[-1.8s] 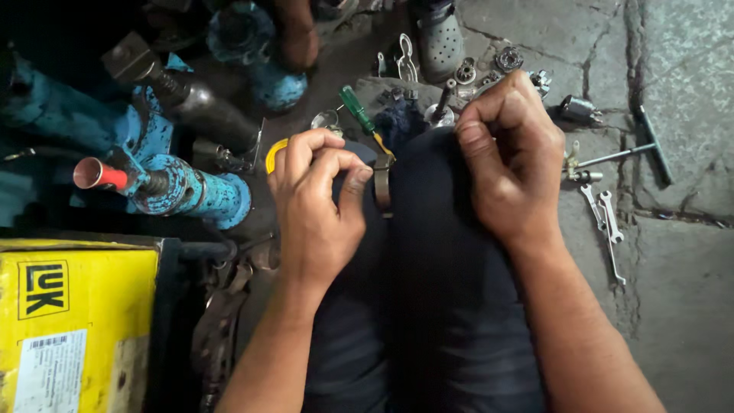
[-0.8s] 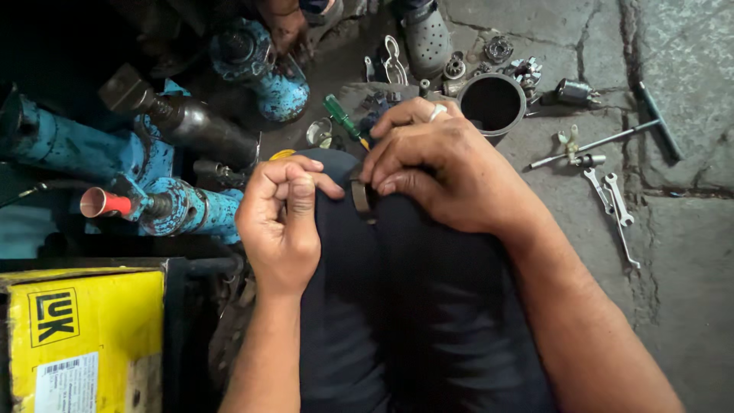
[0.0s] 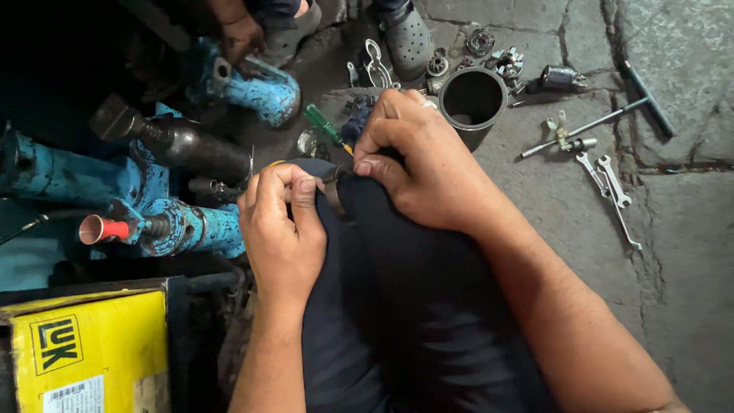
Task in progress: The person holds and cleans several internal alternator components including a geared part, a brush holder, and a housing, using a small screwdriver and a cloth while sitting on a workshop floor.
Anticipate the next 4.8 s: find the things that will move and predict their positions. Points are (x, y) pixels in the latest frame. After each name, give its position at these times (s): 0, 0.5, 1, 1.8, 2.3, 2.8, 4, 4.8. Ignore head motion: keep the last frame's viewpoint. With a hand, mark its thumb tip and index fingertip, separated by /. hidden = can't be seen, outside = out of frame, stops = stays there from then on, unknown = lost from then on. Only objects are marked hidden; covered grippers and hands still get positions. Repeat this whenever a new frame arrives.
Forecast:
thin dark strip of cloth: (336, 176) (321, 179) (305, 182) (368, 155) (318, 181) (322, 180) (363, 197) (381, 193)
left hand: (311, 173)/(305, 182) (276, 175)/(278, 177) (239, 184)/(243, 181) (332, 177)/(325, 181) (272, 174)/(276, 179) (286, 171)/(287, 178) (316, 194)/(309, 200) (324, 195)/(314, 198)
right hand: (361, 168)/(366, 162) (359, 166)/(362, 162) (346, 173)/(352, 168) (403, 107)/(414, 117) (365, 161)/(366, 155) (383, 150)/(381, 145) (402, 172)/(405, 172) (425, 171)/(430, 170)

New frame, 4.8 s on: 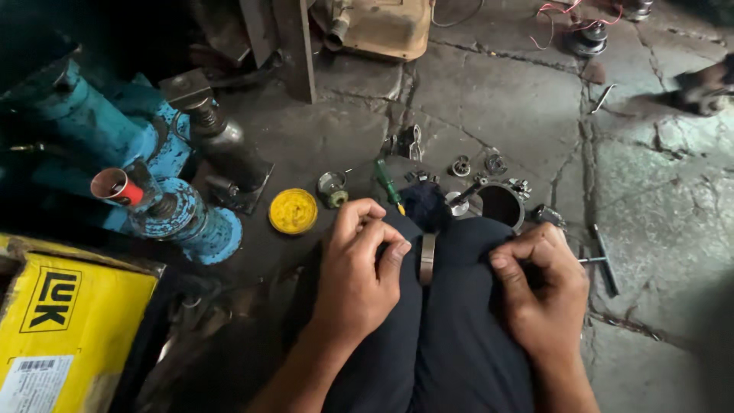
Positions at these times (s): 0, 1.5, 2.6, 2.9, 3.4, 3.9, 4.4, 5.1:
metal ring gear with internal teeth: (427, 258) (427, 258) (427, 258) (427, 258) (427, 258) (427, 258) (432, 224) (446, 130)
thin dark strip of cloth: (456, 259) (459, 254) (366, 224) (379, 226) (423, 247) (469, 269) (512, 250) (616, 128)
left hand: (406, 243)/(396, 241) (401, 237)/(390, 240) (342, 210)/(340, 215) (333, 213)/(330, 209) (429, 284)/(391, 205) (434, 276)/(436, 261) (422, 290)/(445, 225) (464, 205)/(452, 11)
right hand: (495, 256)/(502, 256) (509, 241)/(514, 244) (400, 263)/(402, 221) (416, 232)/(414, 232) (430, 258)/(440, 260) (505, 263)/(514, 263) (571, 244)/(568, 252) (658, 129)/(647, 137)

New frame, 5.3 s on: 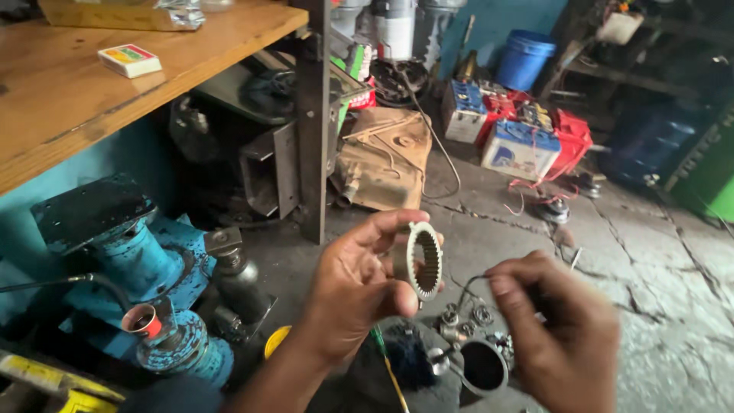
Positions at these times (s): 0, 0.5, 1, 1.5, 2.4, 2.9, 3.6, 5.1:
metal ring gear with internal teeth: (420, 260) (399, 260) (421, 271) (429, 319) (419, 282) (427, 299) (434, 196) (431, 198)
thin dark strip of cloth: (470, 283) (424, 313) hidden hidden hidden hidden (439, 230) hidden
left hand: (417, 302)/(420, 220) (377, 262)/(377, 233) (384, 265)/(370, 228) (414, 292)/(368, 233) (420, 310)/(362, 226) (409, 299)/(376, 224) (399, 198)/(425, 171) (426, 218)/(412, 164)
right hand: (499, 282)/(495, 283) (439, 315)/(444, 312) (444, 320)/(427, 291) (441, 346)/(436, 329) (456, 279)/(425, 287) (451, 290)/(437, 272) (468, 205)/(463, 177) (457, 196)/(459, 174)

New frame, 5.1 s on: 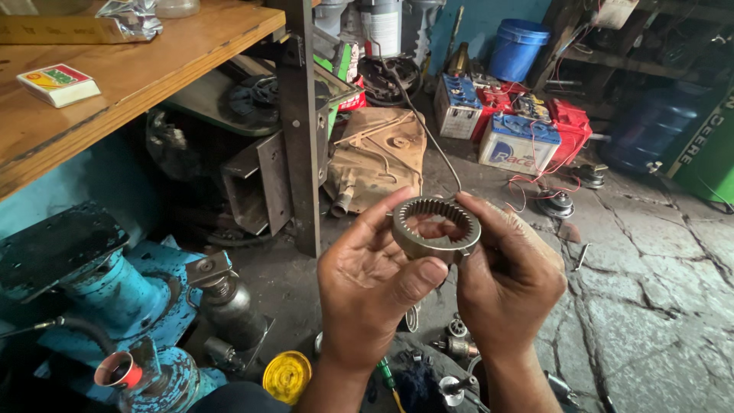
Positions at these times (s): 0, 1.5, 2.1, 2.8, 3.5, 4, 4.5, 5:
metal ring gear with internal teeth: (436, 228) (431, 228) (433, 236) (434, 236) (426, 241) (423, 231) (411, 243) (408, 242)
left hand: (435, 266)/(411, 190) (416, 270)/(411, 188) (454, 279)/(401, 199) (435, 273)/(406, 198) (385, 264)/(422, 210) (454, 269)/(410, 201) (394, 276)/(409, 224) (366, 267)/(411, 229)
right hand: (467, 224)/(469, 197) (488, 235)/(486, 207) (472, 237)/(482, 213) (469, 235)/(481, 212) (479, 239)/(477, 216) (465, 237)/(481, 218) (473, 242)/(477, 226) (470, 246)/(461, 228)

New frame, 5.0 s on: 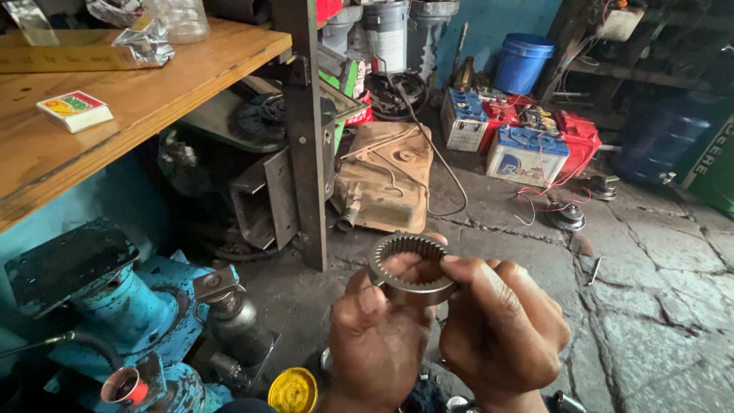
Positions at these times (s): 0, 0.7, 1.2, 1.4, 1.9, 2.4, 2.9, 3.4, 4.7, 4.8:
metal ring gear with internal teeth: (414, 267) (397, 270) (422, 250) (428, 252) (419, 264) (422, 274) (423, 279) (422, 287) (373, 344) (376, 346)
left hand: (372, 292)/(417, 252) (337, 272)/(426, 249) (381, 262)/(430, 236) (459, 292)/(405, 222) (461, 296)/(369, 238) (457, 315)/(370, 241) (419, 315)/(393, 234) (395, 318)/(404, 235) (361, 358)/(360, 360) (364, 356)/(365, 357)
right hand: (476, 272)/(467, 255) (455, 266)/(445, 253) (481, 256)/(470, 239) (471, 266)/(486, 250) (471, 274)/(477, 261) (475, 276)/(483, 265) (499, 276)/(492, 262) (494, 275)/(489, 265) unknown

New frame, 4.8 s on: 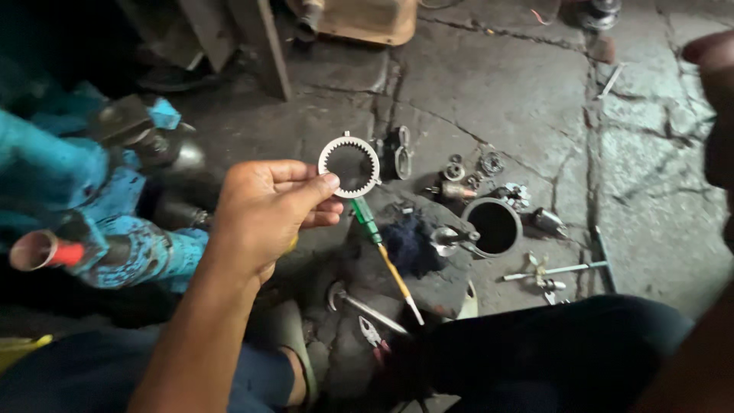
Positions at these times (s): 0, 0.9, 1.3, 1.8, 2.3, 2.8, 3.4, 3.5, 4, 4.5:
metal ring gear with internal teeth: (349, 166) (685, 187) (530, 259) (511, 264) stops
dark blue rag: (413, 243) (413, 243) (413, 243) (413, 243) (413, 243) (413, 243) (413, 243) (413, 243) (423, 253) (381, 251)
left hand: (334, 178)/(335, 180) (549, 165)/(549, 177) (413, 90)/(429, 136) (316, 109)/(327, 118) (279, 114)/(305, 103) (221, 122)/(265, 100) (235, 121)/(278, 104) (234, 118)/(279, 104) (271, 130)/(296, 113) (361, 187)/(381, 171)

